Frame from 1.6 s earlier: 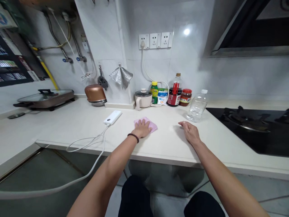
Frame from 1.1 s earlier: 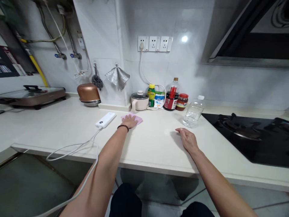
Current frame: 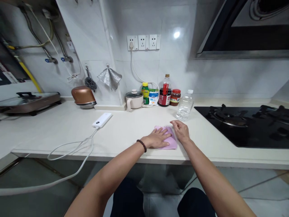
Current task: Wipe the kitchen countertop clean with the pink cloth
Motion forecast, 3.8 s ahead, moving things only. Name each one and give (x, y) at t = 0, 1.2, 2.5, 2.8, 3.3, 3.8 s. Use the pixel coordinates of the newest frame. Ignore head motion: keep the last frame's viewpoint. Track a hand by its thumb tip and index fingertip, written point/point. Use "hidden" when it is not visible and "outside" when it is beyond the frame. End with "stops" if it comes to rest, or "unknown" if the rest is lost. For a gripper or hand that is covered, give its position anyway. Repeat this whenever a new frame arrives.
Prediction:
pink cloth: (166, 137) (211, 139) (196, 141) (216, 138) (204, 127) (200, 121)
left hand: (171, 146)/(172, 136) (139, 117)/(140, 125) (142, 118)/(140, 125) (146, 120)/(143, 127) (154, 125)/(148, 131) (152, 123)/(148, 129)
right hand: (173, 121)/(170, 124) (206, 133)/(208, 134) (191, 142)/(190, 134) (208, 137)/(207, 131) (198, 124)/(198, 121) (193, 119)/(194, 117)

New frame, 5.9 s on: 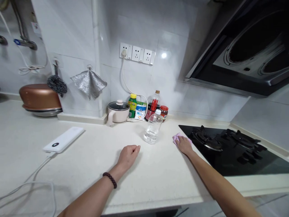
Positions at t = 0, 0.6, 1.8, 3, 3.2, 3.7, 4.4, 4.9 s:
pink cloth: (181, 141) (162, 128) (193, 156) (162, 128) (160, 129) (183, 141) (200, 167) (185, 143)
right hand: (176, 140)/(176, 137) (159, 129)/(158, 127) (190, 160)/(187, 152) (158, 130)/(158, 126) (157, 130)/(157, 127) (180, 143)/(179, 138) (198, 172)/(193, 160) (181, 144)/(181, 140)

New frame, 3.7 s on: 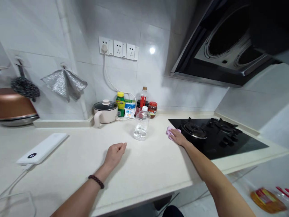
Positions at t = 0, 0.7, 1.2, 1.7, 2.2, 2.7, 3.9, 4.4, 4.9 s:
pink cloth: (173, 133) (188, 156) (173, 135) (163, 146) (153, 155) (149, 127) (121, 154) (132, 136) (134, 145)
clear plastic water bottle with white cap: (142, 125) (142, 125) (142, 125) (142, 125) (142, 125) (142, 125) (142, 125) (152, 120) (157, 120)
left hand: (126, 144)/(121, 154) (127, 144)/(121, 154) (126, 144)/(121, 154) (123, 142)/(118, 152) (124, 143)/(119, 153) (125, 144)/(119, 153) (119, 141)/(116, 151) stops
right hand: (170, 135)/(169, 131) (185, 160)/(181, 150) (170, 137)/(170, 133) (161, 147)/(160, 140) (156, 158)/(152, 147) (147, 128)/(146, 126) (125, 154)/(124, 144) (133, 135)/(133, 130) unknown

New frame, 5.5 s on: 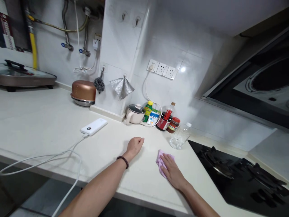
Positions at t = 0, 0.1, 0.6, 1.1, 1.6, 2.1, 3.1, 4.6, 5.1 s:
pink cloth: (164, 163) (172, 165) (177, 168) (177, 168) (177, 168) (177, 168) (177, 168) (142, 132) (157, 138)
clear plastic water bottle with white cap: (181, 136) (181, 136) (181, 136) (181, 135) (181, 136) (163, 136) (188, 138) stops
right hand: (161, 167)/(160, 156) (168, 170)/(167, 159) (180, 140)/(194, 141) (176, 135)/(189, 136) (175, 137)/(185, 135) (167, 141)/(168, 133) (180, 141)/(193, 142) (142, 132)/(141, 129) (154, 138)/(155, 134)

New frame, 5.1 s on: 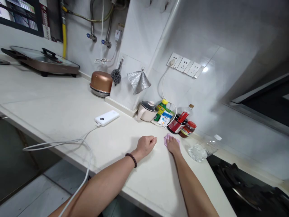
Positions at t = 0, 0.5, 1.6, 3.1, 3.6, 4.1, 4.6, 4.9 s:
pink cloth: (171, 142) (155, 145) (185, 178) outside (197, 187) (158, 153) (159, 152) (146, 137)
left hand: (156, 139)/(150, 146) (152, 136)/(148, 143) (153, 136)/(148, 143) (152, 136)/(148, 142) (154, 136)/(149, 144) (151, 136)/(150, 141) (156, 154)/(158, 145) (148, 140)/(147, 133)
right hand: (165, 140)/(165, 136) (148, 144)/(148, 137) (179, 175)/(180, 166) (219, 208)/(218, 197) (179, 176)/(181, 168) (154, 140)/(154, 135) (161, 139)/(157, 134) (159, 140)/(156, 135)

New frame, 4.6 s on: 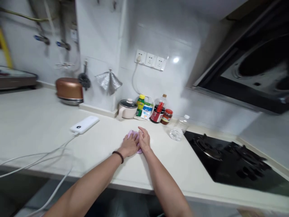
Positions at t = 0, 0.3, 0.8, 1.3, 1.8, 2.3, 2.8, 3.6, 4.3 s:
pink cloth: (135, 141) (125, 132) (107, 123) (119, 128) (102, 137) (98, 156) (111, 131) (118, 156) (123, 134)
left hand: (140, 145)/(140, 137) (131, 135)/(130, 129) (114, 125)/(112, 121) (125, 130)/(123, 124) (109, 140)/(109, 132) (104, 161)/(106, 149) (117, 133)/(115, 127) (123, 163)/(125, 151) (129, 137)/(127, 130)
right hand: (140, 131)/(137, 127) (138, 131)/(136, 129) (135, 132)/(133, 130) (133, 133)/(131, 131) (133, 133)/(131, 132) (133, 133)/(130, 132) (133, 133)/(130, 131) (133, 133)/(131, 131) (135, 131)/(132, 129)

